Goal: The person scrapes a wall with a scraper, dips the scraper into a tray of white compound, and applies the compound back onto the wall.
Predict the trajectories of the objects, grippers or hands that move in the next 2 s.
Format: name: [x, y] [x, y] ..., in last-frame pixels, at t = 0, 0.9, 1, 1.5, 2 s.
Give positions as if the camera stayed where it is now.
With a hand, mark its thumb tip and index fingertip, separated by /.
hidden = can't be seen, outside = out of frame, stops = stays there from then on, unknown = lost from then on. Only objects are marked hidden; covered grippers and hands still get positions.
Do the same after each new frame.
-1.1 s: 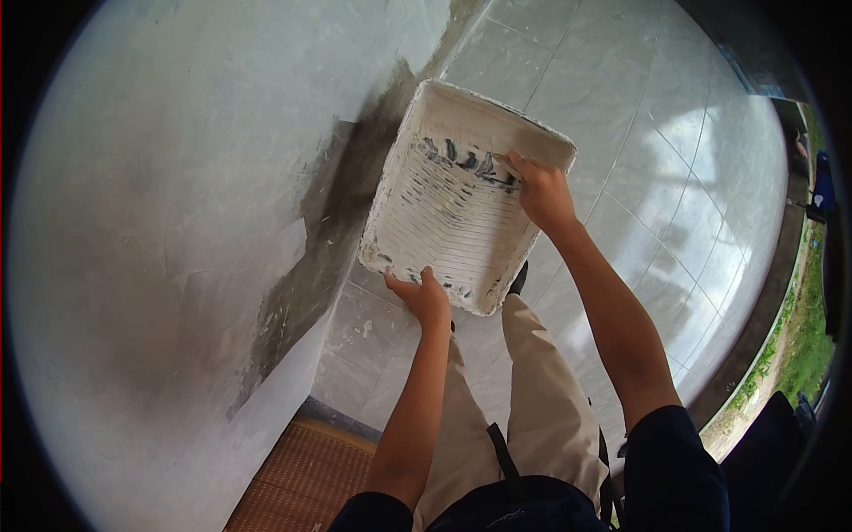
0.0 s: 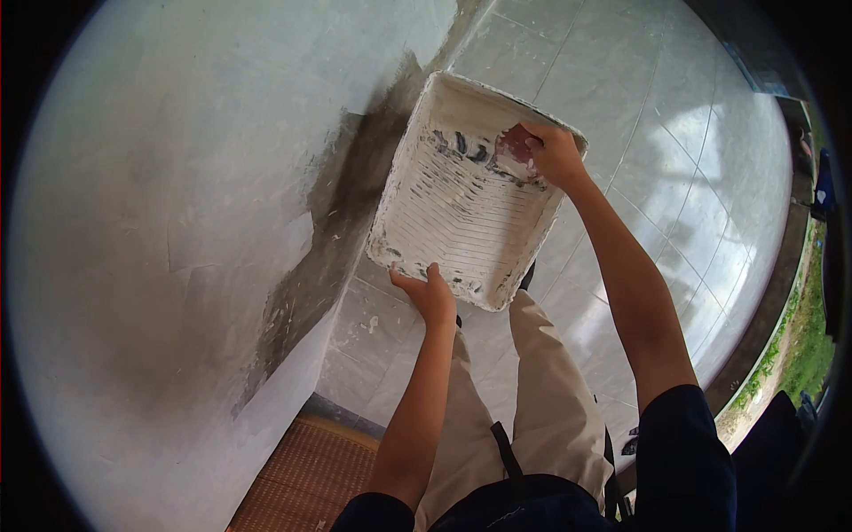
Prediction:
red scraper smeared with white compound: [515, 150] [474, 202] [473, 209] [437, 226] [225, 264]
left hand: [431, 266]/[394, 262] [427, 269]/[387, 268] [419, 271]/[380, 272] [373, 270]/[334, 250] [184, 349]/[132, 312]
right hand: [530, 140]/[519, 122] [488, 193]/[485, 173] [485, 201]/[481, 183] [458, 226]/[446, 207] [269, 291]/[239, 234]

